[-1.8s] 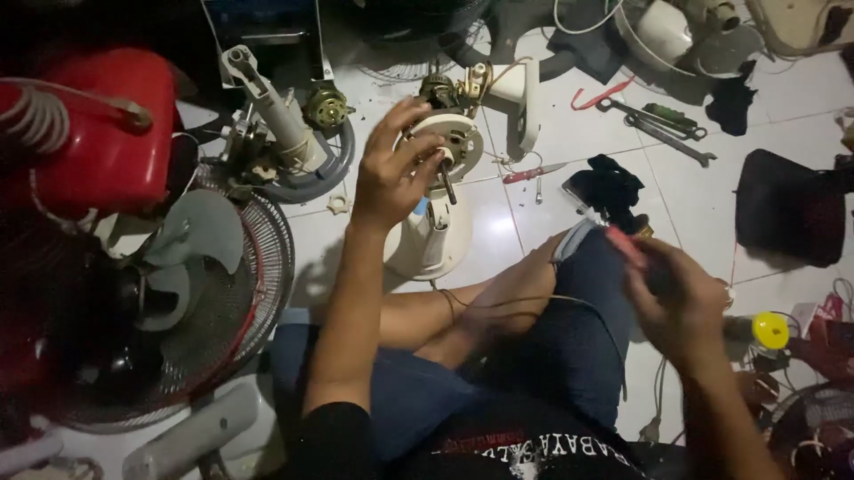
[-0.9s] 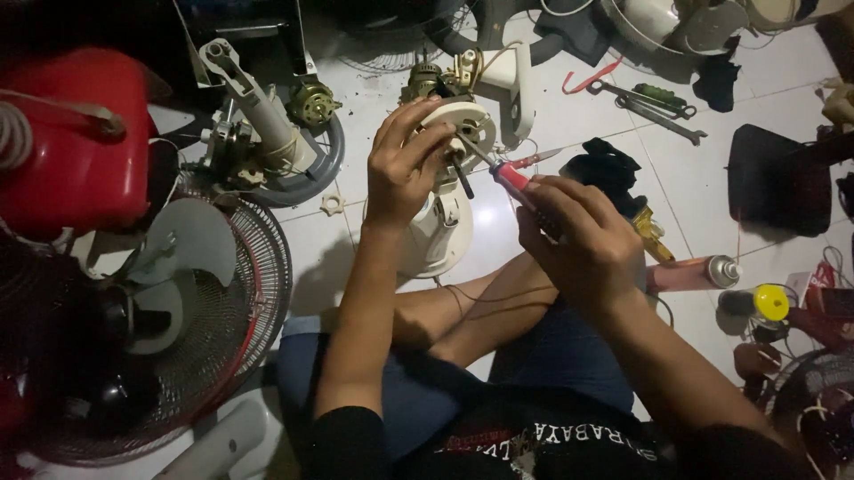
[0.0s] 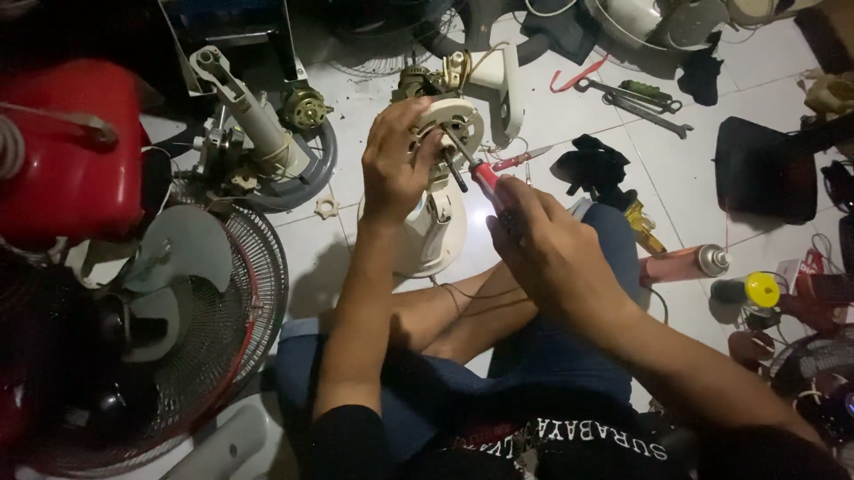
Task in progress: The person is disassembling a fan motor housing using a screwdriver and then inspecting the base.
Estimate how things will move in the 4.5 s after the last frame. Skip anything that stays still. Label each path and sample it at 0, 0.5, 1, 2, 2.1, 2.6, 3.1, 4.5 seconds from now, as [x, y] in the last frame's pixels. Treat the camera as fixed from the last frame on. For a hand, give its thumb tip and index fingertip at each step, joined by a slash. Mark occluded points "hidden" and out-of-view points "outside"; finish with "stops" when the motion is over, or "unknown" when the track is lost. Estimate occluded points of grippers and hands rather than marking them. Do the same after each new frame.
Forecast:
red-handled screwdriver: [488, 181] [495, 179] [512, 168] [515, 168] [513, 169] [509, 170] [505, 172] [502, 166]
left hand: [441, 129]/[430, 103] [430, 143]/[422, 95] [436, 145]/[419, 104] [441, 134]/[420, 101] [441, 132]/[421, 99] [439, 133]/[420, 99] [443, 134]/[421, 98] [436, 130]/[417, 93]
right hand: [497, 221]/[503, 181] [511, 224]/[505, 180] [529, 198]/[531, 166] [542, 159]/[521, 185] [536, 163]/[522, 185] [528, 176]/[518, 158] [515, 186]/[515, 159] [526, 203]/[536, 147]

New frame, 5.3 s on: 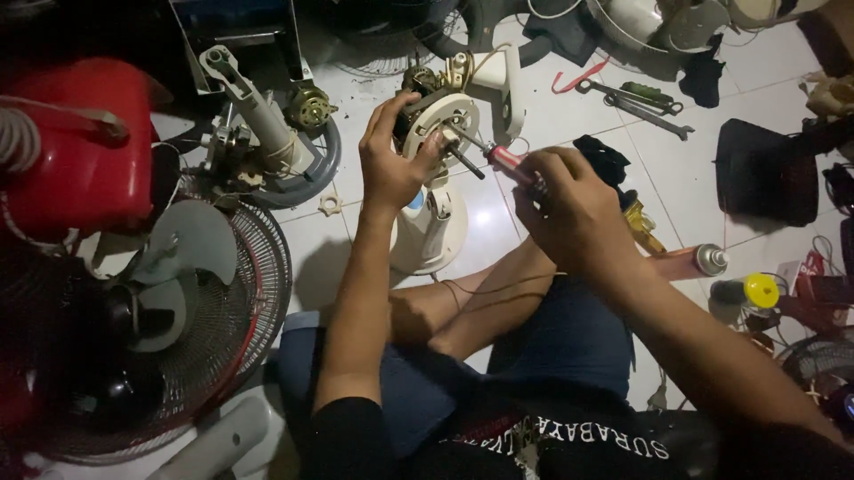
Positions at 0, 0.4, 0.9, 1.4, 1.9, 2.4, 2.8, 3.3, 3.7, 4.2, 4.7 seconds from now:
red-handled screwdriver: [507, 163] [501, 170] [496, 172] [498, 175] [503, 170] [502, 167] [505, 177] [496, 189] [499, 187] [493, 191] [500, 196]
right hand: [526, 195]/[528, 165] [522, 219]/[526, 160] [512, 236]/[523, 165] [516, 238]/[522, 161] [536, 171]/[527, 157] [516, 194]/[523, 166] [518, 212]/[534, 169] [501, 235]/[518, 193] [505, 223]/[519, 190] [503, 218]/[500, 183] [513, 223]/[496, 184]

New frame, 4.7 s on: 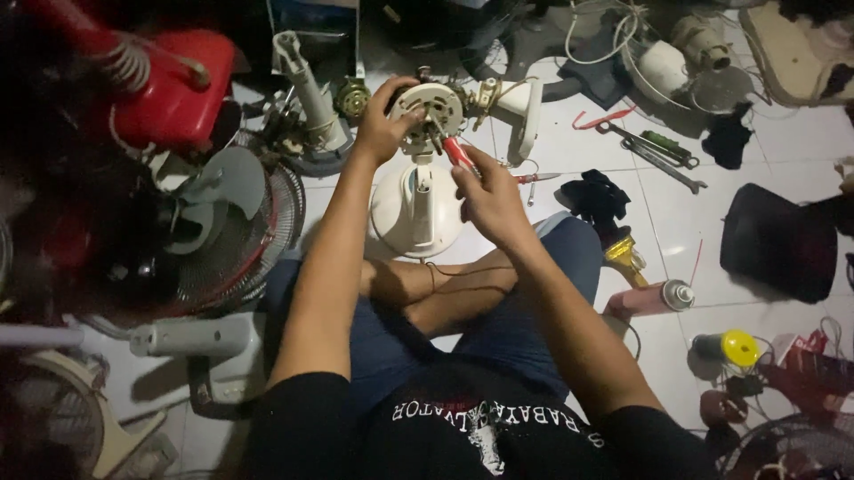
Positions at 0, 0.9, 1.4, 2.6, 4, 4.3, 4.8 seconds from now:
red-handled screwdriver: [455, 152] [483, 165] [474, 166] [468, 157] [470, 155] [465, 161] [471, 157]
right hand: [458, 170]/[457, 147] [488, 186]/[493, 164] [475, 194]/[495, 171] [476, 195]/[486, 162] [485, 164]/[486, 163] [467, 191]/[487, 171] [474, 179]/[490, 163]

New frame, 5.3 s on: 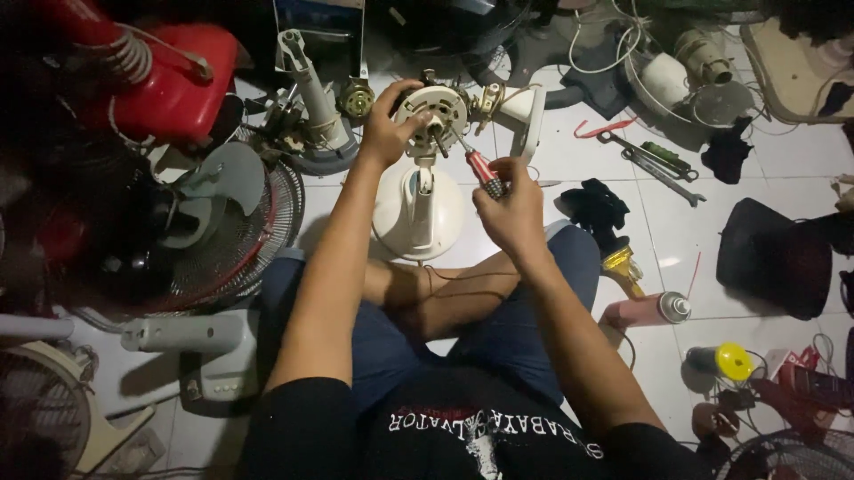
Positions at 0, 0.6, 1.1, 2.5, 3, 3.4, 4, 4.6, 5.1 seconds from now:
right hand: [483, 194]/[494, 168] [481, 182]/[497, 159] [484, 174]/[493, 163] [483, 179]/[493, 160] [498, 165]/[501, 162] [489, 173]/[499, 158] [482, 195]/[495, 161] [468, 208]/[481, 166] [495, 194]/[516, 165]

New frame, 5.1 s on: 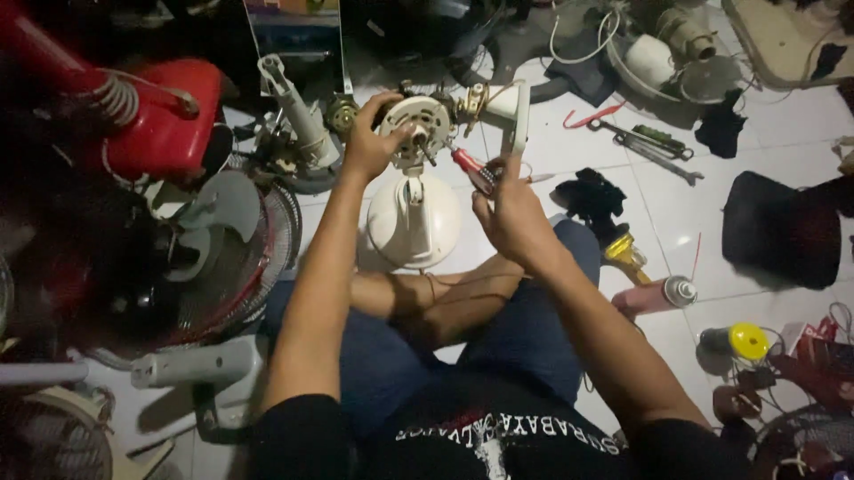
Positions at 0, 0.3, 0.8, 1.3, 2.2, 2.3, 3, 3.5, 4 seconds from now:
red-handled screwdriver: [466, 163] [468, 158] [467, 159] [477, 149] [481, 145] [482, 147] [457, 245] [471, 204] [485, 166]
left hand: [410, 120]/[404, 96] [414, 128]/[393, 83] [433, 93]/[417, 65] [438, 100]/[418, 92] [437, 104]/[415, 94] [438, 104]/[415, 96] [439, 102]/[419, 92] [438, 107]/[423, 105] [434, 103]/[417, 98]
right hand: [475, 197]/[493, 166] [478, 182]/[494, 154] [478, 196]/[494, 164] [485, 150]/[490, 156] [497, 148]/[513, 143] [505, 170]/[518, 137] [499, 203]/[496, 196] [472, 226]/[479, 220] [492, 174]/[495, 166]

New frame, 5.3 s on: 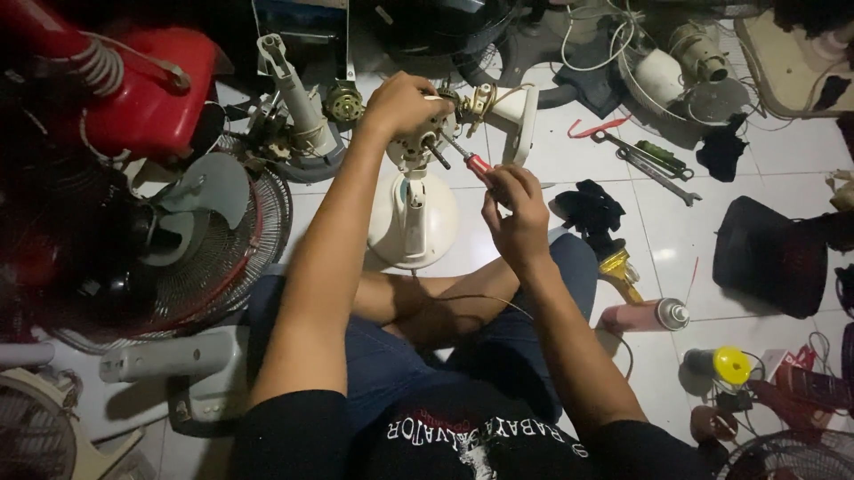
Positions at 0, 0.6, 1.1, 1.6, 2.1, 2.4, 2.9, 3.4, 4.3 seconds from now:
red-handled screwdriver: [478, 167] [471, 171] [477, 174] [473, 177] [475, 177] [484, 173] [496, 168] [499, 161] [492, 167]
right hand: [487, 194]/[491, 172] [478, 196]/[477, 179] [482, 203]/[493, 180] [479, 202]/[483, 187] [486, 212]/[503, 184] [514, 172]/[499, 186] [523, 168]/[517, 165] [513, 169]/[520, 154] [500, 190]/[514, 157]

